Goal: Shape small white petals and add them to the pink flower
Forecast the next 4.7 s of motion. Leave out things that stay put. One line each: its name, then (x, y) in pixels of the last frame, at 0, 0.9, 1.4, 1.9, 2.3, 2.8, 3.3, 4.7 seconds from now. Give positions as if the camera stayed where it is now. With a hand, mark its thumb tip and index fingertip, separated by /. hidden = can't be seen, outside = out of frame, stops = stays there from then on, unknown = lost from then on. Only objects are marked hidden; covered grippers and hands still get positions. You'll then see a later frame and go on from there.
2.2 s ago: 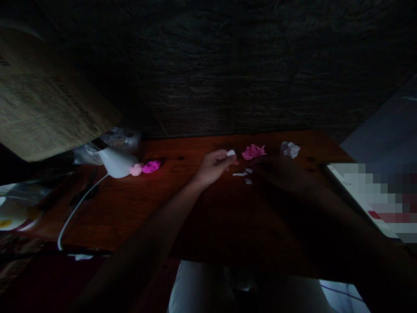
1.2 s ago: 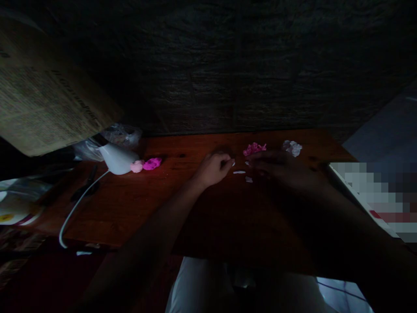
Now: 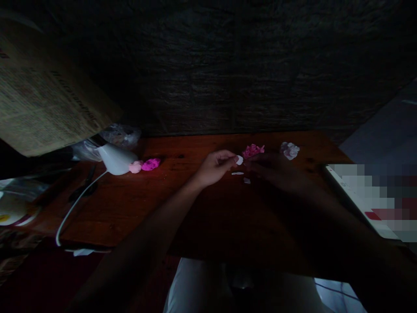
round white petal: (239, 160) (242, 159) (241, 157) (247, 161) (253, 154) (250, 159) (247, 164) hidden
small white petal piece: (247, 181) (247, 181) (247, 181) (247, 181) (245, 173) (243, 163) (239, 155) (238, 189)
left hand: (240, 158)/(240, 162) (241, 155)/(242, 158) (241, 159)/(240, 159) (226, 162)/(229, 162) (250, 180)/(250, 177) (248, 168)/(249, 164) (244, 160)/(242, 157) (238, 193)/(241, 188)
right hand: (246, 164)/(242, 167) (245, 159)/(247, 168) (249, 155)/(248, 161) (247, 159)/(246, 158) (253, 154)/(253, 150) (251, 157)/(250, 155) (250, 156)/(250, 155) (246, 160)/(244, 159)

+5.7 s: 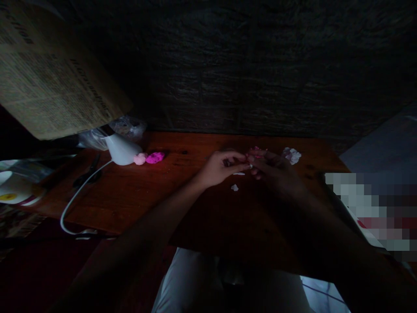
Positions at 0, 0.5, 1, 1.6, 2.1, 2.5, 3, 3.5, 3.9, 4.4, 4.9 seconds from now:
round white petal: (251, 165) (250, 164) (245, 161) (243, 161) (249, 154) (250, 158) (254, 155) (258, 153) (262, 151) stops
left hand: (251, 168)/(250, 162) (249, 164)/(254, 161) (247, 163)/(250, 162) (247, 163)/(247, 164) (250, 157)/(251, 159) (248, 158)/(247, 161) (248, 157)/(245, 161) (240, 150)/(239, 155) (238, 150)/(238, 153) (243, 159)/(245, 159) (249, 164)/(249, 163)
right hand: (248, 159)/(248, 156) (250, 156)/(245, 156) (245, 159)/(246, 158) (246, 160)/(246, 156) (248, 158)/(248, 153) (247, 162)/(244, 157) (246, 160)/(243, 164) (252, 156)/(253, 153) (255, 155)/(258, 147) (256, 152)/(258, 149) (260, 151)/(263, 146)

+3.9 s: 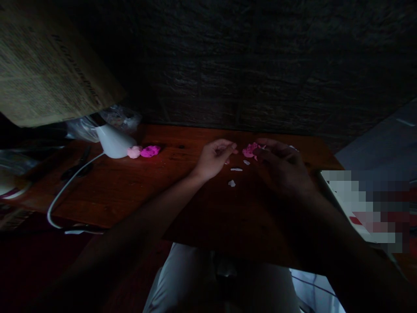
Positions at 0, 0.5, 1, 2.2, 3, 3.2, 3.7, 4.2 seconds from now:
round white petal: (260, 147) (261, 146) (263, 145) hidden (257, 146) (256, 147) (255, 147) (249, 149)
thin white strip: (237, 170) (237, 170) (237, 170) (237, 169) (242, 151) (240, 151) (245, 149) hidden
left hand: (236, 146)/(236, 149) (241, 156)/(242, 156) (246, 160)/(246, 160) (238, 171)/(236, 169) (249, 161)/(249, 153) (246, 156)/(245, 156) (249, 158)/(244, 154) (250, 161)/(245, 151)

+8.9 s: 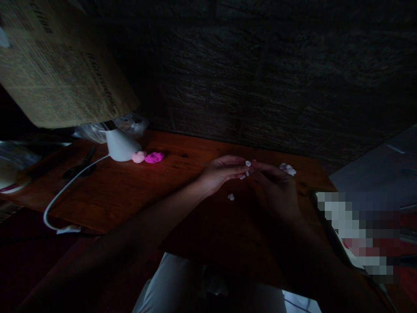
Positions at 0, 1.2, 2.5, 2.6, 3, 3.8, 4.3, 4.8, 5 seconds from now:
round white petal: (248, 163) (250, 164) (242, 163) (243, 168) (246, 185) hidden hidden hidden (248, 170)
thin white strip: hidden hidden (227, 176) (239, 176) (241, 180) (244, 187) stops
left hand: (250, 169)/(245, 161) (251, 167)/(246, 161) (245, 169)/(241, 160) (245, 175)/(243, 165) (248, 189)/(249, 184) (243, 162)/(244, 156) (251, 177)/(253, 165) (254, 180)/(253, 170) (251, 173)/(249, 162)
right hand: (249, 170)/(250, 164) (254, 165)/(252, 163) (244, 181)/(236, 178) (245, 181)/(239, 181) (256, 167)/(251, 165) (251, 173)/(249, 169) (257, 170)/(259, 163) (249, 171)/(246, 168) (251, 168)/(247, 169)

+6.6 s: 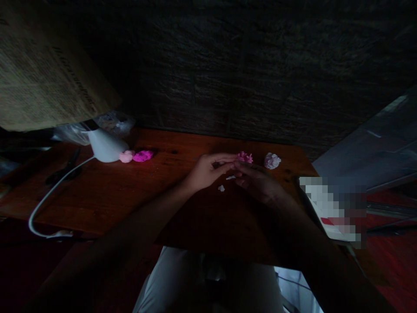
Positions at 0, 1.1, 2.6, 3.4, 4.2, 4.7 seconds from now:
left hand: (236, 166)/(240, 158) (237, 162)/(239, 156) (235, 157)/(232, 161) (237, 156)/(234, 165) (234, 153)/(231, 166) (238, 155)/(233, 167)

